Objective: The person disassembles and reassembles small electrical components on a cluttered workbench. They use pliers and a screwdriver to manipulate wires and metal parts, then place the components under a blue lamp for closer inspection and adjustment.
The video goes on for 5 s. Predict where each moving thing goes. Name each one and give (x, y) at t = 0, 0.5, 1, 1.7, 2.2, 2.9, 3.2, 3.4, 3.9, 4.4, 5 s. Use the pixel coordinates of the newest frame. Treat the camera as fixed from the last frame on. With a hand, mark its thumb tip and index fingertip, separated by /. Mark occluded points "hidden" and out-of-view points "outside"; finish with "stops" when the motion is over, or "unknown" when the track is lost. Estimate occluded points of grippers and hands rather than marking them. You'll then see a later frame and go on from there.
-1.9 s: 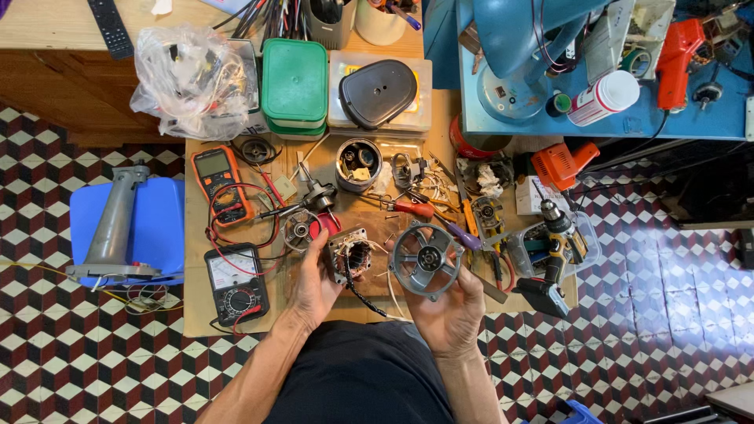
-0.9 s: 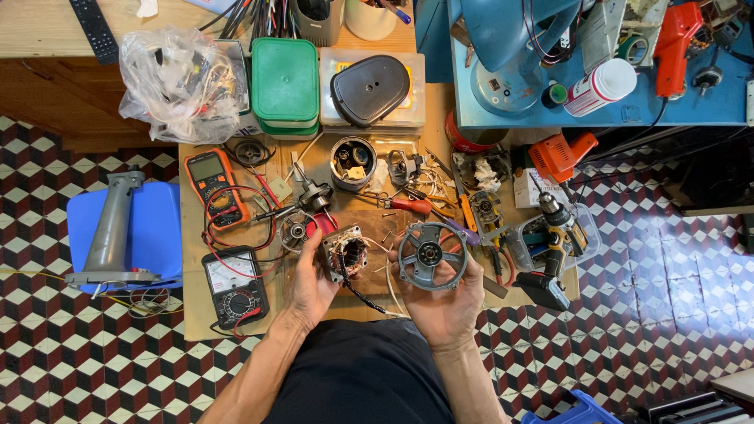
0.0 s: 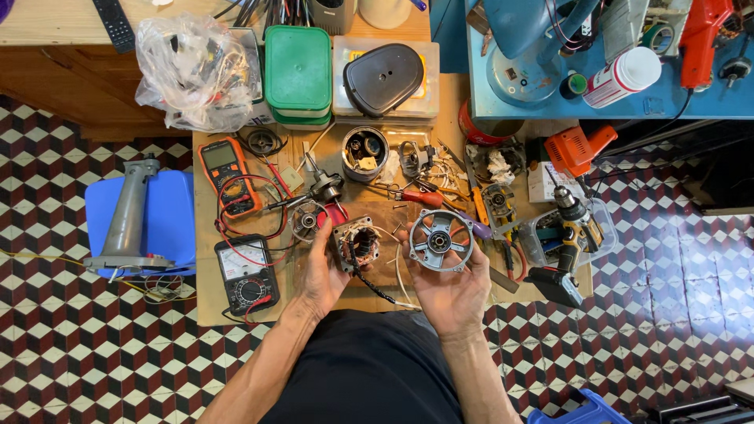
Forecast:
motor stator with copper windings and wires: (357, 245) (350, 250) (347, 252) (341, 254) (335, 275) (335, 277) (349, 276) (350, 278) (353, 273) (424, 271) (424, 271)
round grey metal motor end cover: (441, 241) (436, 243) (434, 246) (420, 245) (378, 252) (385, 263) stops
yellow and black cordless drill: (570, 241) (570, 241) (570, 241) (570, 241) (570, 241) (570, 241) (570, 241) (570, 241) (583, 252) (645, 274) (731, 285)
left hand: (325, 220)/(360, 225) (320, 220)/(365, 226) (318, 220)/(365, 230) (314, 224)/(359, 232) (304, 254)/(340, 260) (317, 260)/(340, 265) (327, 259)/(336, 267) (328, 264)/(328, 276) (315, 260)/(308, 271) (340, 259)/(313, 264) (491, 235)/(472, 214)
right hand: (474, 238)/(435, 215) (470, 238)/(432, 217) (465, 240)/(432, 218) (450, 244)/(425, 232) (370, 268)/(386, 228) (480, 305)/(498, 289) (497, 297)/(512, 283) (568, 288)/(577, 285) (546, 265)/(564, 270) (597, 284)/(606, 291) (676, 284)/(681, 282)

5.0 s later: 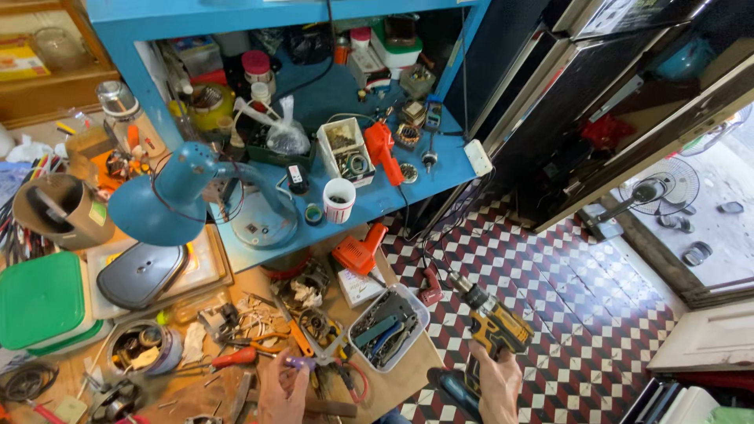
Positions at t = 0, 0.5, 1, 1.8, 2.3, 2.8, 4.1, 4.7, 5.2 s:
yellow and black cordless drill: (485, 342) (470, 192) (454, 176) (436, 164) (429, 160) (430, 163) hidden hidden hidden
slim teal tool case: (377, 330) (377, 330) (377, 330) (377, 330) (377, 330) (377, 330) outside outside outside
left hand: (305, 369)/(287, 351) (350, 329)/(322, 325) (366, 317)/(335, 317) (379, 310)/(347, 316) (382, 364)/(357, 366) (355, 408)/(343, 403) outside outside outside
right hand: (474, 344)/(484, 337) (457, 194)/(462, 197) (439, 181)/(443, 184) (425, 163)/(429, 164) (425, 152)/(428, 160) (421, 327)/(407, 321) outside/(311, 423) outside outside

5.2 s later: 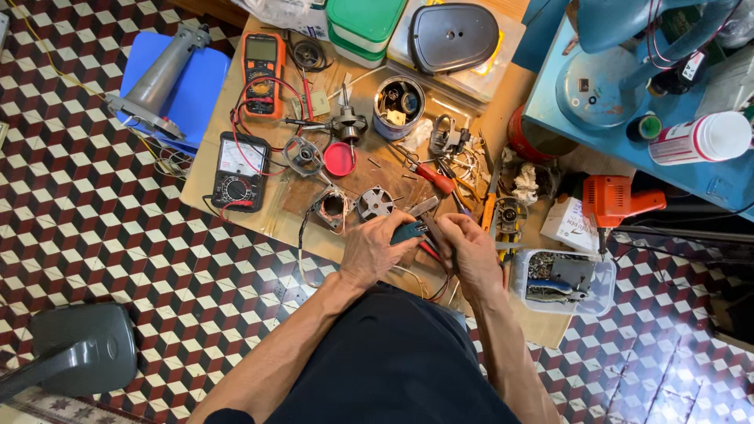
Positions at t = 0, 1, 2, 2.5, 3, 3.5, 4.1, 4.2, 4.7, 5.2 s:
slim teal tool case: (408, 232) (412, 231) (415, 247) (443, 261) (441, 262) (443, 260) (464, 282) (488, 291) (510, 286) (530, 282)
left hand: (420, 240)/(411, 224) (423, 237)/(423, 215) (437, 252)/(432, 238) (461, 265)/(458, 246) (453, 271)/(456, 251) (456, 268)/(459, 248) (479, 286)/(481, 265) (498, 302)/(507, 278) (389, 268)/(387, 249) (290, 219)/(280, 196)
right hand: (445, 221)/(439, 223) (432, 238)/(427, 226) (477, 243)/(464, 242) (486, 247)/(487, 240) (485, 243)/(483, 235) (484, 244)/(479, 237) (479, 281)/(481, 275) (497, 293)/(493, 292) (503, 270)/(525, 259) (368, 235)/(389, 202)

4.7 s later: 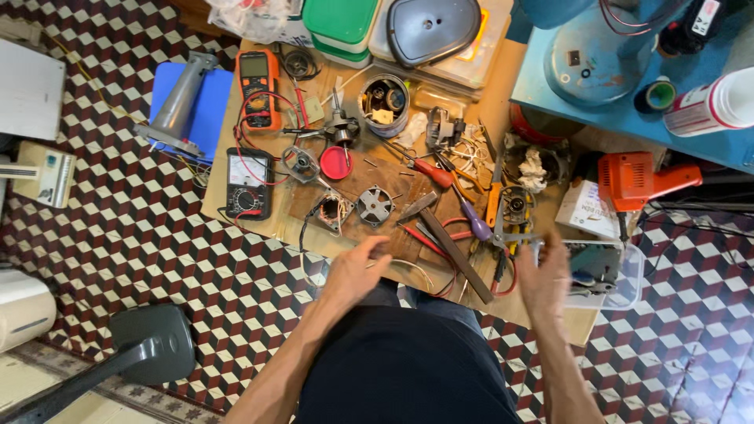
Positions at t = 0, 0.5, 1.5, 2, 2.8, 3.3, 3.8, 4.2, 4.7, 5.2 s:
motor stator with copper windings and wires: (333, 210) (333, 210) (333, 208) (326, 208) (300, 192) (303, 193) (305, 194) (307, 192) (310, 194) (314, 185)
round grey metal motor end cover: (375, 205) (375, 205) (377, 186) (319, 200) (307, 194) (303, 190) (310, 198) (319, 200) (318, 198) (302, 193)
slim teal tool case: (526, 262) (545, 252) stops
left hand: (387, 258)/(386, 239) (290, 218)/(279, 196) (309, 218)/(316, 215) (308, 218)/(317, 216) (287, 190)/(301, 188) (296, 180)/(306, 170) (318, 174)/(334, 158) (283, 174)/(297, 167) (295, 187)/(308, 179) (309, 208)/(294, 177)
right hand: (522, 249)/(549, 234) (372, 224)/(389, 188) (364, 206)/(395, 171) (305, 218)/(346, 183) (289, 218)/(328, 174) (295, 217)/(335, 182) (324, 201)/(332, 205) (333, 203)/(333, 207) (330, 205)/(333, 208) (305, 216)/(321, 207)

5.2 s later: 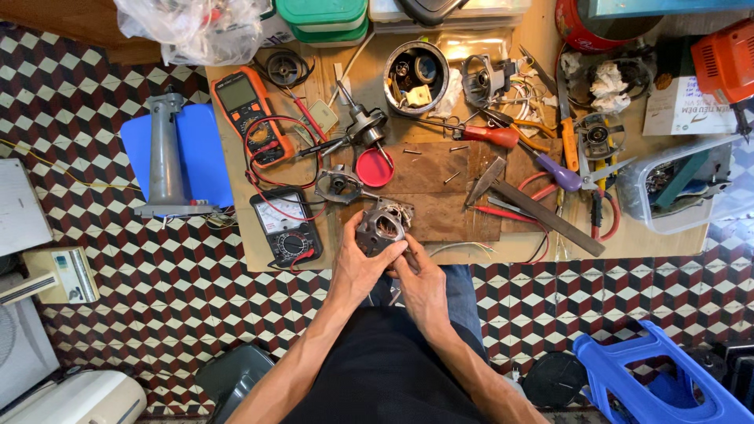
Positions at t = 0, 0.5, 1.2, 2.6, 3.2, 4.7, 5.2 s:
motor stator with copper windings and wires: (394, 219) (390, 227) (397, 215) (441, 218) (454, 218) (423, 216) (419, 216)
round grey metal motor end cover: (381, 231) (361, 226) (372, 230) (408, 263) (368, 245) (400, 249) (399, 246)
left hand: (399, 246)/(360, 215) (374, 231)/(357, 209) (389, 248)/(366, 208) (430, 290)/(398, 230) (392, 264)/(353, 217) (416, 279)/(391, 218) (417, 275)/(390, 219)
right hand: (396, 254)/(403, 234) (420, 214)/(407, 242) (419, 212)/(418, 212) (470, 209)/(443, 204) (475, 208)/(433, 208) (433, 218)/(445, 205) (424, 220)/(444, 203)

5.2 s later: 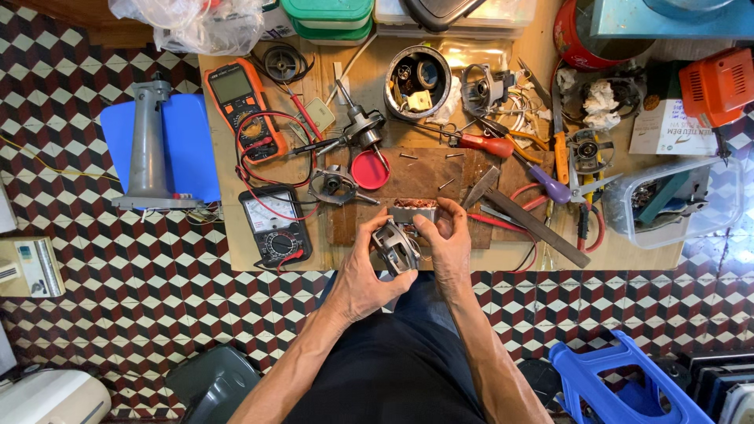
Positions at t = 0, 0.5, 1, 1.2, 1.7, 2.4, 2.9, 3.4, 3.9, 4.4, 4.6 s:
motor stator with copper windings and wires: (413, 214) (411, 214) (417, 216) (419, 215) (420, 216) (422, 214) (458, 215) (481, 215) (483, 205) (474, 184) (465, 182)
round grey metal motor end cover: (395, 246) (383, 234) (384, 231) (384, 230) (384, 229) (381, 225) (418, 238) (405, 208) (423, 165) (406, 204) (409, 206)
left hand: (412, 276)/(386, 218) (401, 255)/(377, 210) (400, 250)/(380, 210) (399, 249)/(380, 210) (397, 248)/(379, 209) (391, 239)/(380, 202) (425, 263)/(417, 210) (435, 243)/(399, 172) (459, 190)/(406, 131) (438, 226)/(389, 169) (438, 229)/(389, 171)
right hand: (419, 219)/(439, 202) (448, 223)/(442, 202) (449, 228)/(442, 206) (451, 229)/(444, 206) (451, 233)/(446, 208) (441, 236)/(449, 207) (444, 227)/(497, 201) (455, 226)/(540, 184) (450, 214)/(525, 168) (452, 184)/(507, 163) (446, 181)/(496, 165)

